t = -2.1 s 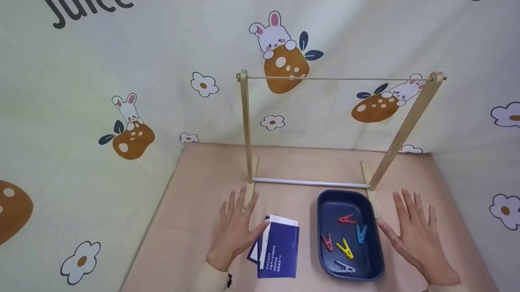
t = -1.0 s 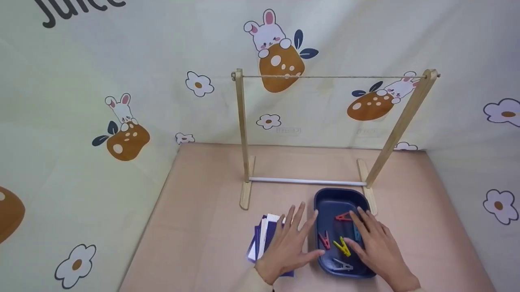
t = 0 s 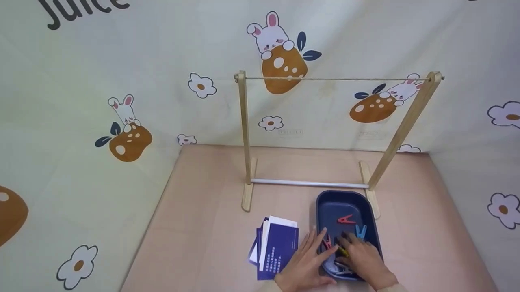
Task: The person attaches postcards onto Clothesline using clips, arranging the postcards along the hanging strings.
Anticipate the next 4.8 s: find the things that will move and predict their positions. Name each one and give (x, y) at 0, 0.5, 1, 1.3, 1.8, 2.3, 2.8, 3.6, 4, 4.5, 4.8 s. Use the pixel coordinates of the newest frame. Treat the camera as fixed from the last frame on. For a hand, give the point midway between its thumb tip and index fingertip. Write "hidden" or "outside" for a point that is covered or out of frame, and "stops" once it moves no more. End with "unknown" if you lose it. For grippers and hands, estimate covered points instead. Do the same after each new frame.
yellow clip: (344, 251) (342, 249) (341, 247) (341, 248) (341, 250) (339, 245) (331, 239) (324, 236) (323, 236) (320, 231) (318, 223)
dark blue postcard with white text: (279, 251) (279, 251) (279, 251) (279, 251) (279, 251) (279, 251) (279, 251) (279, 251) (280, 251) (279, 241) (277, 229)
left hand: (335, 267) (329, 264) (330, 264) (329, 263) (326, 257) (303, 250) (281, 246) (271, 248) (271, 250) (275, 240) (272, 229)
right hand: (335, 251) (335, 254) (337, 254) (336, 256) (337, 254) (335, 239) (329, 237) (320, 237) (317, 237) (313, 232) (312, 226)

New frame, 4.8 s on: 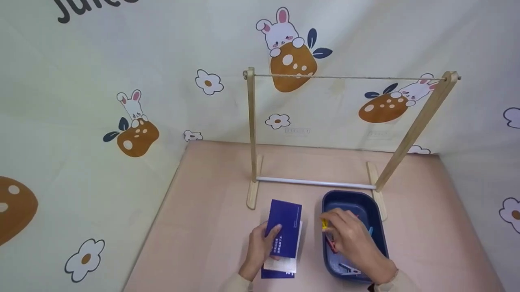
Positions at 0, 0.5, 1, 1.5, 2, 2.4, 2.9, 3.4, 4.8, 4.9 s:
yellow clip: (325, 224) (319, 194) (318, 159) (304, 115) (295, 84) (290, 67) (288, 71) stops
dark blue postcard with white text: (283, 229) (281, 206) (281, 175) (275, 139) (265, 116) (269, 112) (270, 106) stops
left hand: (277, 227) (274, 210) (274, 181) (269, 148) (260, 125) (263, 121) (264, 114) (263, 114) (266, 157) (271, 164)
right hand: (318, 227) (314, 194) (310, 160) (300, 115) (294, 79) (289, 60) (286, 61) (283, 64) (319, 123) (320, 132)

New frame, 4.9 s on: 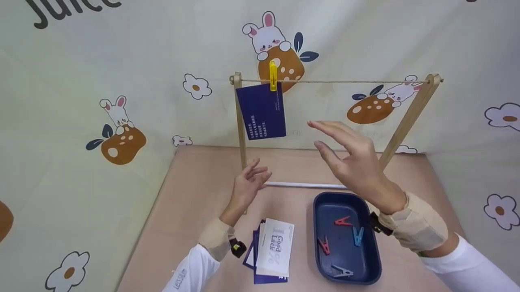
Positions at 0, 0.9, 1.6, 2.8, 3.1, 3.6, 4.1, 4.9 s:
left hand: (261, 168) (304, 222) (318, 250) (325, 269) (327, 270) (325, 267) (323, 265) (320, 263)
right hand: (309, 135) (327, 187) (331, 212) (324, 249) (324, 249) (325, 253) (325, 252) (321, 248)

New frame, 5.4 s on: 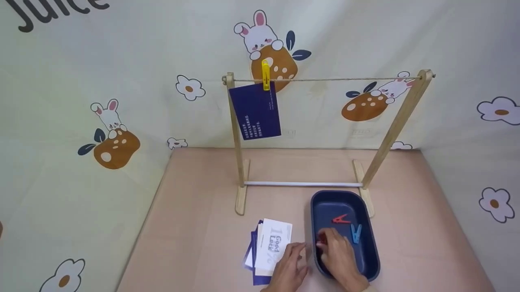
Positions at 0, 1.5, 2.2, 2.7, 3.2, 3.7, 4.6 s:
red clip: (320, 243) (321, 226) (319, 227) (324, 218) (319, 208) (320, 177) (312, 120)
white Good Luck postcard: (274, 247) (267, 242) (267, 244) (271, 239) (274, 219) (283, 188) (288, 137)
left hand: (304, 257) (260, 244) (257, 247) (262, 242) (265, 225) (273, 195) (277, 146)
right hand: (315, 241) (316, 227) (314, 227) (315, 220) (313, 209) (314, 180) (308, 116)

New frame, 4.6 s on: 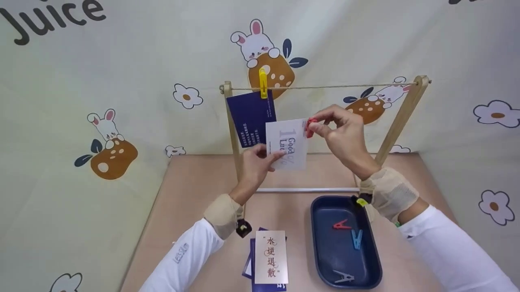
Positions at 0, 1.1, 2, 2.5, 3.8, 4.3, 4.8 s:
red clip: (310, 127) (301, 79) (294, 86) stops
white Good Luck postcard: (287, 144) (283, 118) stops
left hand: (276, 154) (274, 128) (273, 130) (270, 143) (279, 179) (301, 216) (318, 244)
right hand: (306, 124) (298, 72) (290, 80) (296, 81) (325, 147) (337, 182) (333, 214)

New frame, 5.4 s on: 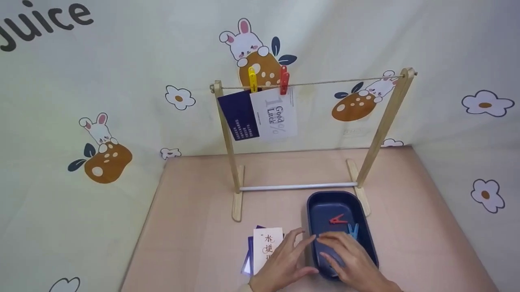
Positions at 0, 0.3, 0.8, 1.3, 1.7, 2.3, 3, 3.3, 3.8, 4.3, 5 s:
gray clip: hidden hidden hidden hidden hidden (335, 265) (335, 266) (334, 266) (334, 258) (332, 248) (328, 242)
left hand: (314, 255) (317, 262) (319, 267) (321, 269) (320, 267) (322, 271) (319, 272) (320, 272) (321, 273) (318, 269) (277, 256)
right hand: (314, 249) (310, 257) (318, 264) (327, 265) (328, 268) (329, 268) (328, 269) (330, 266) (333, 261) (328, 252) (324, 246)

